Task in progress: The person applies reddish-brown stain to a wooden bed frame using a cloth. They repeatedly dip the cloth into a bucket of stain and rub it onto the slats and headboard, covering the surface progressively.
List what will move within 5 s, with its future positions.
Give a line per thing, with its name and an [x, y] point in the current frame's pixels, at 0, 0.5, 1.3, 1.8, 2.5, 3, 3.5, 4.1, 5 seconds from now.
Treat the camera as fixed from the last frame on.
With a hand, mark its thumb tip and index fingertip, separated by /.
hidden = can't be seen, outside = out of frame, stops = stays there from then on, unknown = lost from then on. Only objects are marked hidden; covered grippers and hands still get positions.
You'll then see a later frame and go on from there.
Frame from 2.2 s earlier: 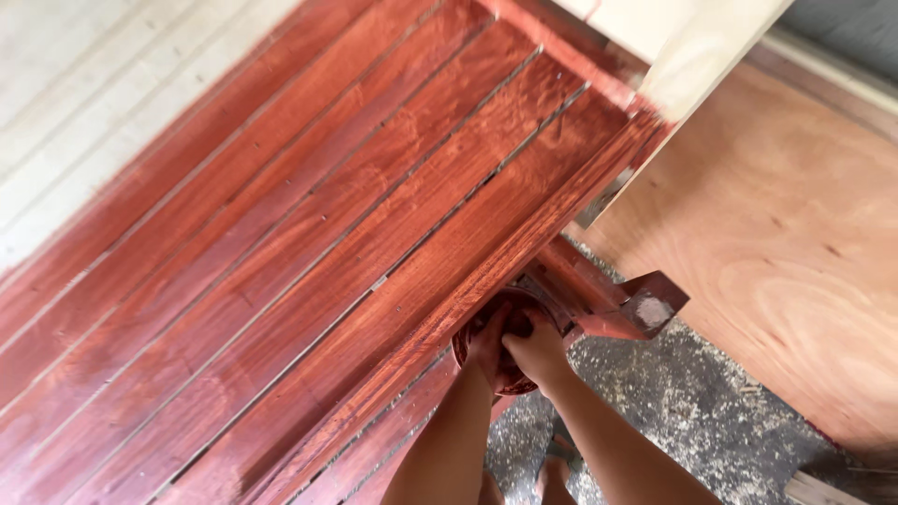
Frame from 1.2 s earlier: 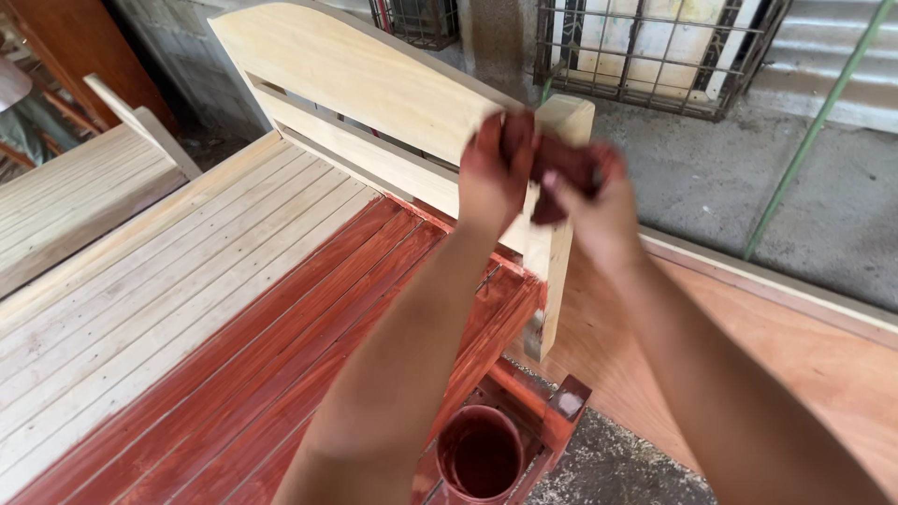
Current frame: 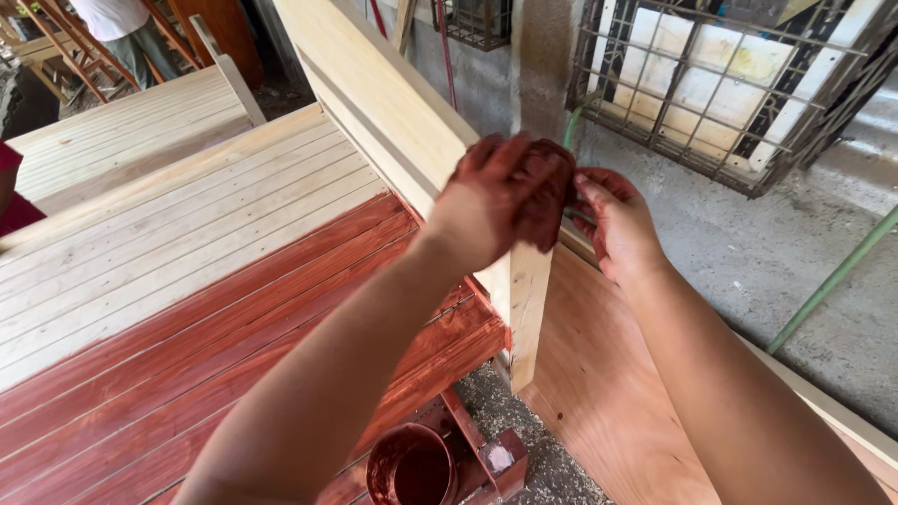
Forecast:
stain-soaked reddish-brown cloth: [542, 194] [538, 101] [469, 143] [430, 62] [492, 176] [483, 161] [397, 112] [348, 47] [453, 154]
left hand: [538, 207]/[555, 154] [537, 85]/[537, 67] [525, 146]/[500, 153] [443, 5]/[438, 23] [526, 163]/[505, 171] [491, 164]/[486, 143] [419, 99]/[409, 85] [366, 16]/[352, 3] [456, 159]/[455, 151]
right hand: [582, 179]/[580, 173] [625, 137]/[590, 146] [549, 118]/[524, 142] [509, 123]/[493, 153] [496, 141]/[477, 153] [492, 126]/[477, 148] [464, 121]/[448, 133] [408, 68]/[392, 60] [421, 92]/[407, 91]

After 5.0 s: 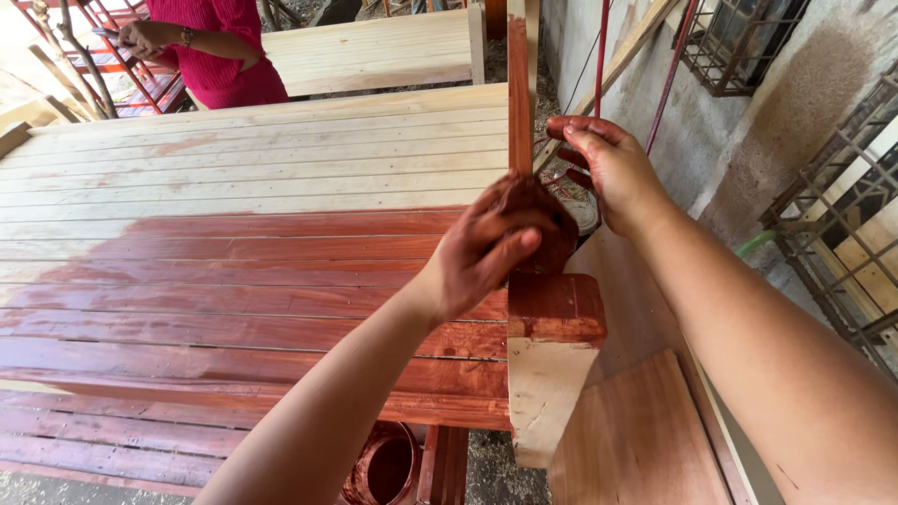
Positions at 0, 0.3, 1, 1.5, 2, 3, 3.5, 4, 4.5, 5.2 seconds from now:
stain-soaked reddish-brown cloth: [537, 227] [533, 217] [534, 37] [537, 43] [535, 171] [526, 233] [511, 183] [508, 253] [543, 195] [530, 71]
left hand: [534, 236]/[545, 223] [537, 216]/[540, 193] outside [550, 15]/[556, 7] [557, 161]/[568, 145] [483, 189]/[564, 202] [469, 122]/[494, 127] [497, 247]/[480, 202] [554, 200]/[535, 150] [529, 38]/[528, 16]
right hand: [570, 131]/[555, 124] [571, 128]/[560, 126] [566, 144]/[547, 132] [576, 166]/[560, 144] [579, 193]/[578, 167] [534, 205]/[550, 181] [513, 118]/[497, 117] [589, 204]/[590, 165] [589, 182]/[591, 181] [553, 214]/[575, 184]

